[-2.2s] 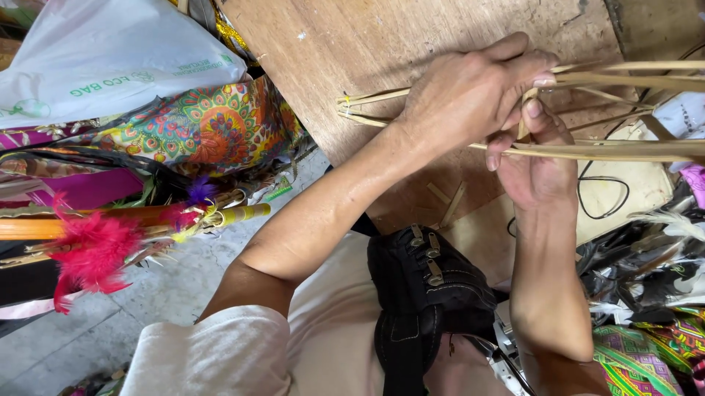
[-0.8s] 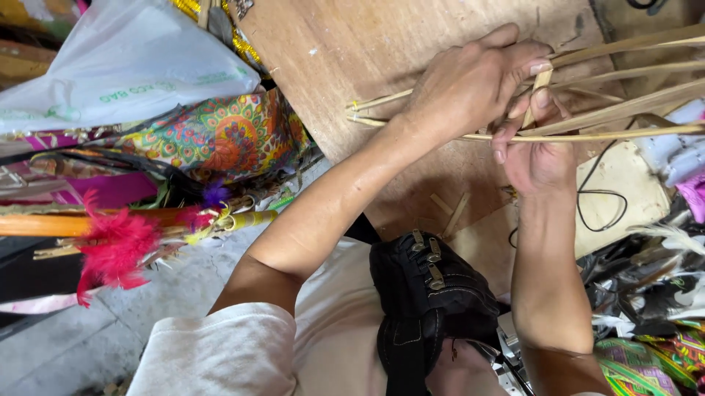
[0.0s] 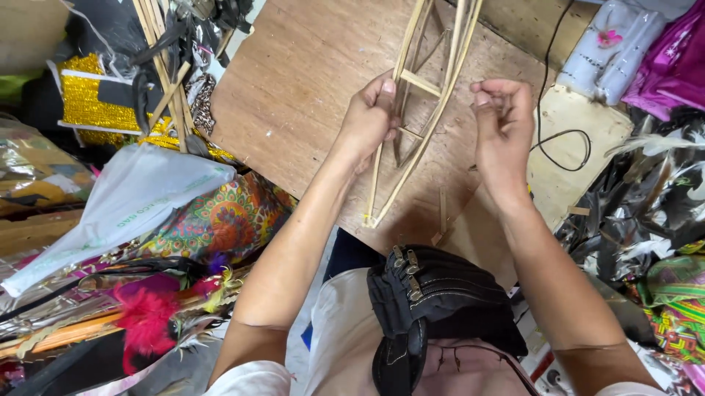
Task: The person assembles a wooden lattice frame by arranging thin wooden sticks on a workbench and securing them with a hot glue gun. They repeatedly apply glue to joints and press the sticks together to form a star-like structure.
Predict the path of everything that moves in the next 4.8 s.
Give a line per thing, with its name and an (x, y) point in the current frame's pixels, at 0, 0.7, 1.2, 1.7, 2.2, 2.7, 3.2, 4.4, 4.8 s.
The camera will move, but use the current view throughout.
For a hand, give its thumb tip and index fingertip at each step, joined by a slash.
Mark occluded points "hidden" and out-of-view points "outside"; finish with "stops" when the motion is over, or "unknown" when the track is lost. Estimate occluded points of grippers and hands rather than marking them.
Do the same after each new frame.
wooden lattice frame: (432, 72) (464, 87) (472, 69) (458, 69) (468, 74) (463, 70) (469, 82) (468, 61) (465, 64)
short flat wooden stick: (421, 82) (457, 95) hidden hidden hidden hidden hidden (423, 89) (422, 92)
left hand: (395, 84)/(403, 71) (433, 98)/(434, 80) (442, 122)/(462, 99) (449, 127)/(448, 123) (458, 112)/(470, 97) (448, 113)/(450, 98) (430, 91)/(451, 84) (413, 103)/(423, 84) (409, 88)/(411, 62)
right hand: (481, 99)/(485, 84) (510, 100)/(509, 113) (500, 87)/(483, 94) (493, 90)/(450, 97) (500, 93)/(472, 111) (491, 88)/(468, 109) (503, 89)/(473, 114) (439, 92)/(444, 90) (434, 100)/(438, 94)

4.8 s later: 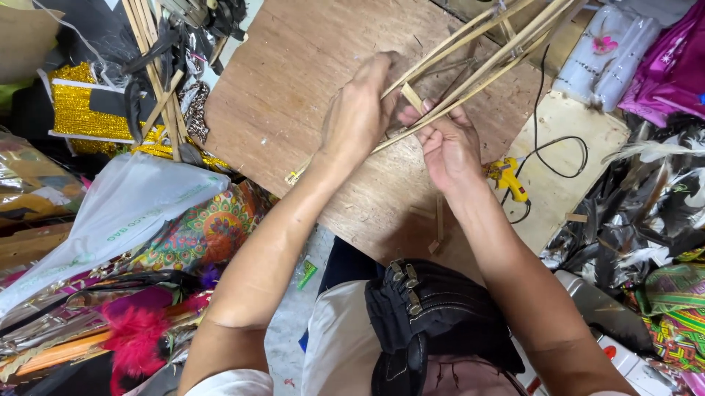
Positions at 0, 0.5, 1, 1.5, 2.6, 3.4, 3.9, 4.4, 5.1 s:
left hand: (401, 96)/(403, 70) (414, 98)/(413, 116) (417, 87)/(426, 103) (417, 97)/(422, 123) (422, 96)/(422, 120) (422, 91)/(419, 123) (422, 86)/(420, 119) (417, 102)/(429, 107) (422, 101)/(422, 108)
right hand: (426, 107)/(430, 101) (421, 108)/(434, 105) (447, 113)/(440, 103) (447, 119)/(439, 114) (444, 117)/(421, 135) (444, 119)/(428, 139) (441, 116)/(425, 133) (443, 115)/(424, 126) (445, 116)/(411, 103)

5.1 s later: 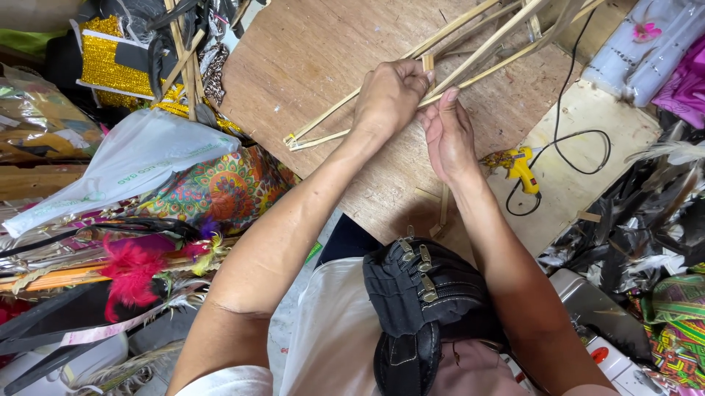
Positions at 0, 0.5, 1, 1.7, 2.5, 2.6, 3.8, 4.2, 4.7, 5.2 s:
wooden lattice frame: (463, 53) (465, 56) (461, 55) (448, 51) (455, 53) (456, 53) (466, 74) (459, 75) (452, 80) (471, 72)
short flat wooden stick: (430, 73) (431, 73) (427, 76) (422, 67) (427, 69) (428, 69) hidden hidden (430, 88) (435, 83)
left hand: (432, 73)/(432, 82) (438, 59)/(435, 82) (431, 57)/(426, 60) (426, 44)/(430, 55) (430, 52)/(435, 62) (430, 53)/(436, 64) (434, 66)/(441, 86) (431, 64)/(438, 85) (430, 62)/(436, 80) (439, 73)/(444, 80)
right hand: (453, 90)/(422, 76) (454, 91)/(428, 88) (457, 87)/(428, 77) (446, 76)/(423, 81) (453, 79)/(425, 73) (453, 80)/(425, 73) (438, 107)/(424, 89) (438, 99)/(424, 88) (437, 91)/(428, 88) (441, 93)/(436, 86)

